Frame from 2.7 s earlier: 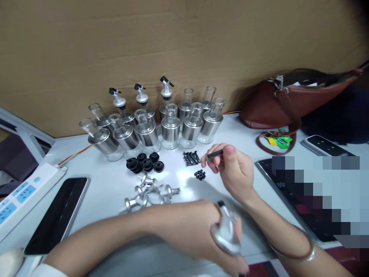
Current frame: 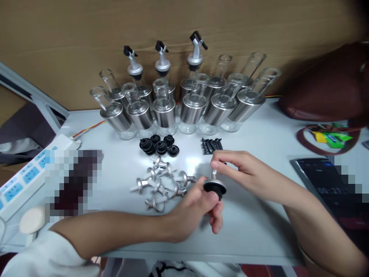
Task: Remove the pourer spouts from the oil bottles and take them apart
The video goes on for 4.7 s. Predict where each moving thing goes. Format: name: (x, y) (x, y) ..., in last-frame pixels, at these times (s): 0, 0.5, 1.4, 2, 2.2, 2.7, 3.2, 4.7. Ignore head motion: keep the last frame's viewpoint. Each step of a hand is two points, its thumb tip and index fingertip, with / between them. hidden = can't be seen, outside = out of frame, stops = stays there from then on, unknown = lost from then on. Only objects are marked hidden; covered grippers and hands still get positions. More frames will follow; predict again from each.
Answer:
silver pourer spout: (214, 183) (211, 192) (209, 189) (207, 187) (207, 186) (209, 188) (210, 189) (212, 191)
small black spout cap: (214, 165) hidden hidden hidden hidden hidden hidden (221, 153)
black ribbed rubber stopper: (214, 192) (218, 210) (214, 205) (211, 202) (210, 201) (215, 205) (214, 204) (216, 210)
left hand: (217, 189)/(215, 195) (220, 191)/(216, 210) (210, 186)/(214, 206) (206, 182)/(213, 207) (206, 180)/(212, 205) (216, 189)/(216, 206) (207, 184)/(216, 212) (215, 190)/(216, 211)
right hand: (208, 162)/(224, 179) (204, 172)/(223, 188) (204, 171)/(224, 187) (204, 169)/(216, 184) (203, 168)/(214, 182) (200, 170)/(224, 187) (202, 167)/(223, 185) (222, 153)/(223, 156)

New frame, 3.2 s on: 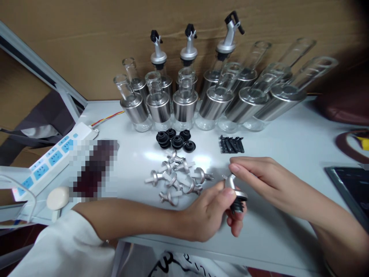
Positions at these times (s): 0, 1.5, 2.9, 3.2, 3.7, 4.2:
small black spout cap: hidden (244, 152) (238, 156) (238, 157) stops
left hand: (232, 183)/(238, 213) (241, 190)/(237, 212) (242, 192)/(238, 210) (245, 194)/(238, 207) stops
right hand: (227, 165)/(249, 186) (246, 153)/(246, 155) (241, 155)/(239, 159) (238, 154)/(240, 159) (233, 160)/(236, 161) (234, 160)/(237, 162)

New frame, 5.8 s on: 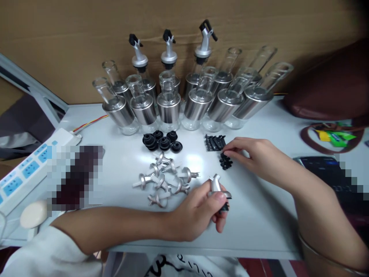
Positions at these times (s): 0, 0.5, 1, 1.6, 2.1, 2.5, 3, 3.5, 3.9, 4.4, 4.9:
silver pourer spout: (217, 187) (220, 186) (220, 187) (221, 186) (221, 186) (221, 186) (224, 191) (244, 181) (245, 173) (234, 181) (244, 161)
black ribbed rubber stopper: (224, 206) (225, 205) (224, 205) (225, 205) (224, 205) (224, 205) (226, 210) (223, 191) (219, 174) (212, 177) (217, 158)
left hand: (226, 189)/(223, 202) (227, 188)/(223, 203) (228, 187)/(223, 202) (226, 186)/(223, 201) (227, 186)/(222, 201) (227, 187)/(223, 202) (235, 197)/(226, 204) (252, 194)/(240, 209) (224, 156)/(217, 183) (222, 160)/(201, 181) (210, 138)/(190, 159)
right hand: (226, 151)/(224, 156) (233, 152)/(228, 156) (234, 160)/(222, 154) (226, 164)/(219, 160) (226, 166)/(218, 161) (225, 166)/(219, 171) (227, 169)/(220, 165) (215, 179)/(250, 193) (232, 166)/(248, 188) (231, 194)/(224, 191) (234, 146)/(242, 179)

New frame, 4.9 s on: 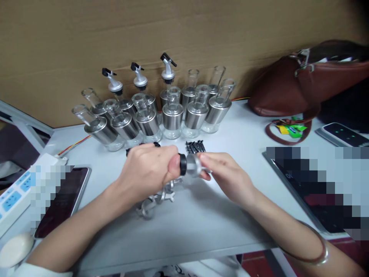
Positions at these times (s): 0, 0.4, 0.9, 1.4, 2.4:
silver pourer spout: (195, 165) (197, 145) (197, 143) (184, 157) (171, 174)
black ribbed rubber stopper: (182, 165) (145, 144) (146, 150) (145, 150) (147, 153)
left hand: (173, 149)/(163, 168) (142, 146)/(146, 143) (146, 150)/(149, 152) (145, 150)/(151, 150) (151, 158)/(155, 152)
right hand: (196, 153)/(208, 179) (202, 138)/(204, 160) (201, 138)/(201, 157) (186, 157)/(185, 165) (203, 158)/(197, 161)

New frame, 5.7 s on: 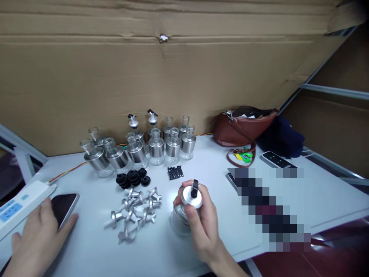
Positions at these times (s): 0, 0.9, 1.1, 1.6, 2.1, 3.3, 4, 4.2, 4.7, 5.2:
glass oil bottle with steel sleeve: (183, 218) (194, 227) (197, 227) (185, 241) hidden hidden (122, 143) stops
silver pourer spout with black stopper: (192, 197) (199, 194) (205, 189) (225, 182) (236, 186) (188, 195) (180, 199) (174, 208) (168, 218) (171, 225)
black spout lever: (195, 189) (205, 181) (214, 175) (232, 180) (257, 186) (195, 197) (176, 192) (170, 197) (167, 199) (167, 204)
left hand: (73, 207)/(48, 188) (197, 240)/(184, 193) (200, 233)/(198, 196) (167, 206)/(166, 194) unknown
right hand: (188, 204)/(181, 188) (209, 200)/(186, 203) (214, 194)/(193, 188) (239, 186)/(212, 178) (246, 191)/(228, 176) (173, 203)/(180, 195) (162, 199)/(172, 206) (158, 202)/(169, 210) (161, 211)/(159, 197) (162, 220)/(167, 205)

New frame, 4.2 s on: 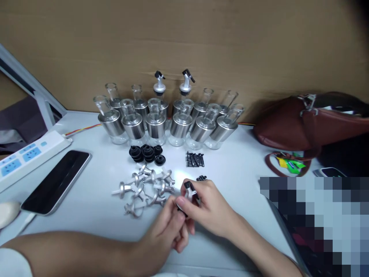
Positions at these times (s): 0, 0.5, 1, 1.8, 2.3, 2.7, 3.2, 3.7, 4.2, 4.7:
silver pourer spout with black stopper: (188, 199) (179, 205) (182, 215) (183, 230) (185, 238) (187, 231) (181, 220) (181, 220) (181, 216) (180, 215)
black spout lever: (193, 192) (189, 195) (190, 202) (184, 212) (204, 175) (214, 159) (208, 163) (205, 162) stops
left hand: (183, 207)/(187, 213) (171, 199)/(187, 225) (190, 247)/(191, 227) (197, 251)/(175, 239) (206, 267)/(192, 240) (202, 252)/(189, 226) (200, 237)/(186, 220) (201, 236)/(187, 221) (196, 227)/(183, 221) (196, 229)/(188, 234)
right hand: (175, 193)/(185, 203) (179, 206)/(178, 187) (178, 216)/(184, 197) (182, 209)/(183, 206) (205, 163)/(208, 176) (219, 163)/(215, 162) (219, 165)/(207, 162) (214, 164)/(206, 162) (209, 163)/(205, 164) (184, 190)/(181, 199)

